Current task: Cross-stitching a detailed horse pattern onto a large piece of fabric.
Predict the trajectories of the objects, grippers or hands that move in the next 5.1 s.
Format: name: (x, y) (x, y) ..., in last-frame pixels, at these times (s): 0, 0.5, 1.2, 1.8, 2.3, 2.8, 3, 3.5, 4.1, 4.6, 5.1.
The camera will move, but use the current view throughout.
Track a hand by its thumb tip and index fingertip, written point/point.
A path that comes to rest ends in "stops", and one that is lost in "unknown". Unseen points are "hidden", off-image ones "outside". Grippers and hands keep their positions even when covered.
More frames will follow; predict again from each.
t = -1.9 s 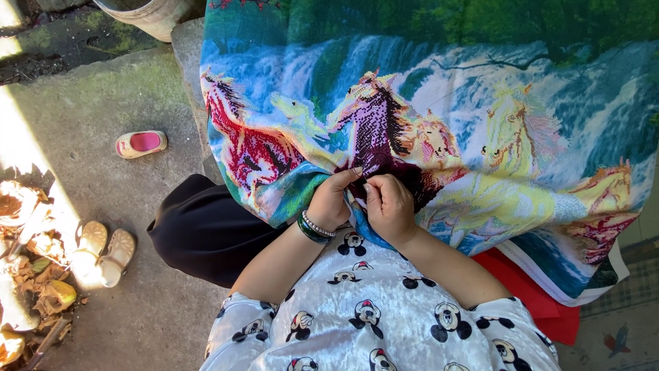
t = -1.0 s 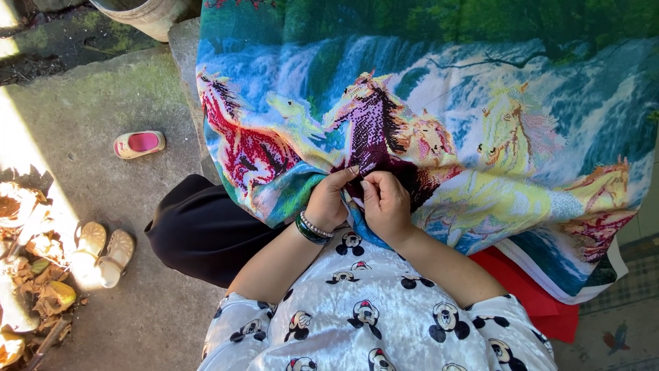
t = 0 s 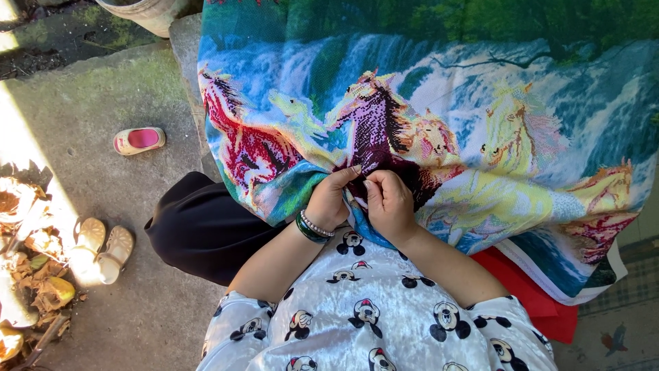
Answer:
needle with dark red thread: (364, 178) (367, 180) (365, 178) (365, 179) (364, 178) (364, 177) (364, 177) (364, 178) (364, 172) (363, 167) (364, 115)
right hand: (369, 180)/(368, 180) (368, 188)/(376, 178) (368, 178)/(373, 175) (368, 179)/(370, 178) (369, 179)/(369, 179) (368, 177)/(369, 178) (368, 177)/(369, 178) (367, 183)/(382, 167) (367, 171)/(372, 177) (361, 177)/(370, 138) (373, 125)/(371, 130)

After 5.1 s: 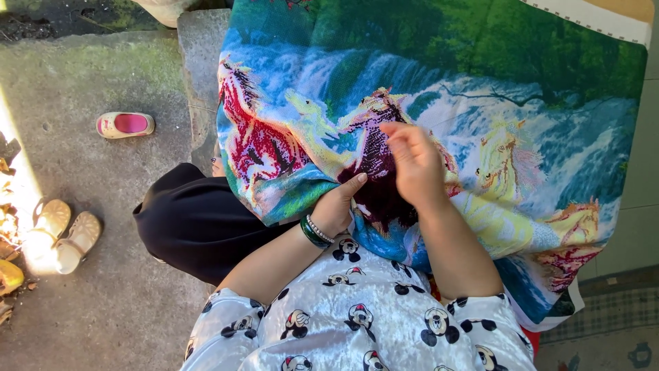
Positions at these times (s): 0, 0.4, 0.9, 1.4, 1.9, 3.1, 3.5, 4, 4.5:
needle with dark red thread: (382, 128) (529, 155) (412, 173) (378, 181) stops
right hand: (390, 137)/(387, 142) (611, 162)/(602, 164) (422, 176)/(415, 176) (385, 183)/(382, 180) stops

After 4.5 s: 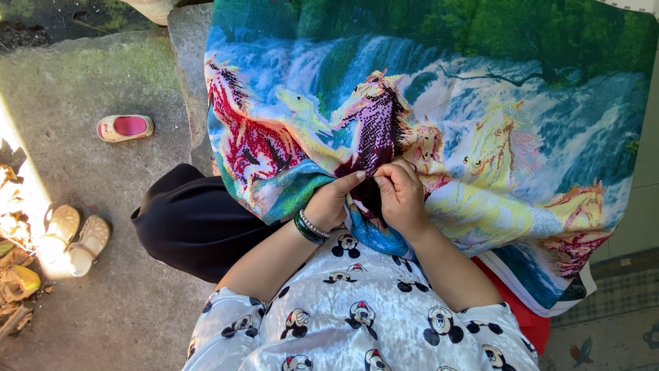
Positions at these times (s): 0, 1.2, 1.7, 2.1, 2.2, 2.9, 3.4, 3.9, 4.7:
needle with dark red thread: (374, 175) (350, 311) (371, 215) (370, 178) (370, 178) (373, 177) (371, 177) (368, 176) (369, 181)
left hand: (365, 171)/(367, 163) (359, 170)/(362, 164) (352, 167)/(356, 167) (361, 168)/(362, 163) stops
right hand: (379, 172)/(376, 175) (353, 310)/(352, 324) (386, 213)/(380, 228) (376, 178)/(374, 175) (376, 178)/(374, 175) (377, 178)/(374, 177) (376, 179)/(373, 178) stops

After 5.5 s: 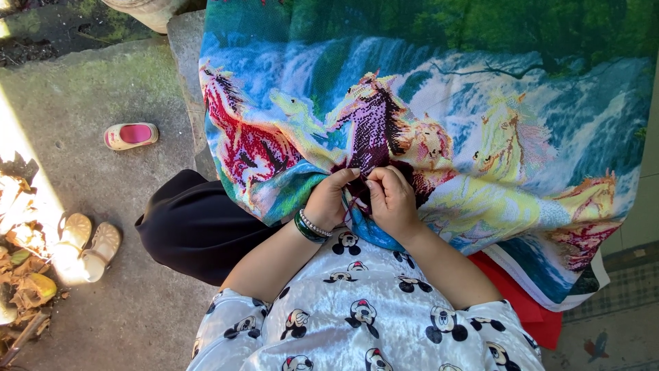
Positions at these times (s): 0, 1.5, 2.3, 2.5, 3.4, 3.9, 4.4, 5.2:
needle with dark red thread: (367, 179) (351, 162) (409, 162) (369, 175) (369, 174) (369, 175) (368, 173) (346, 238)
right hand: (371, 178)/(369, 179) (353, 162)/(355, 161) (426, 138)/(423, 140) (377, 176)/(372, 171) (374, 172)/(372, 170) (373, 171)/(372, 174) (374, 170)/(383, 168) (350, 249)/(339, 255)

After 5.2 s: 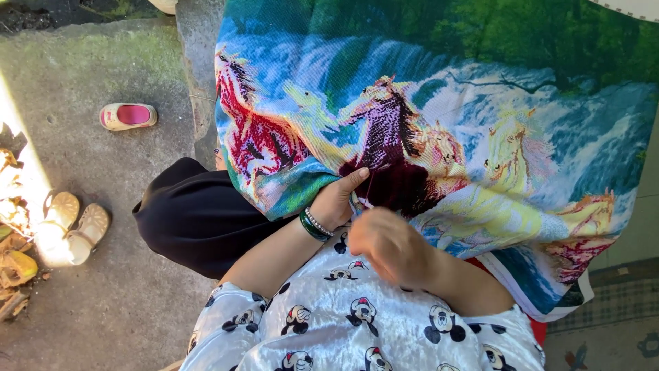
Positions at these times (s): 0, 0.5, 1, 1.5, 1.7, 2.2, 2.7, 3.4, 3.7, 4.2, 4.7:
needle with dark red thread: (355, 237) (385, 316) (419, 254) (391, 228) (381, 166) stops
left hand: (359, 167)/(367, 168) (365, 166)/(357, 154) (366, 161)/(359, 147) (360, 164)/(360, 160) (366, 165)/(367, 161) (362, 165)/(364, 161) (364, 164)/(367, 164) stops
right hand: (359, 248)/(348, 253) (421, 359)/(415, 367) (434, 260)/(435, 282) (400, 232)/(388, 233) (391, 166)/(383, 163) (384, 168)/(381, 167) stops

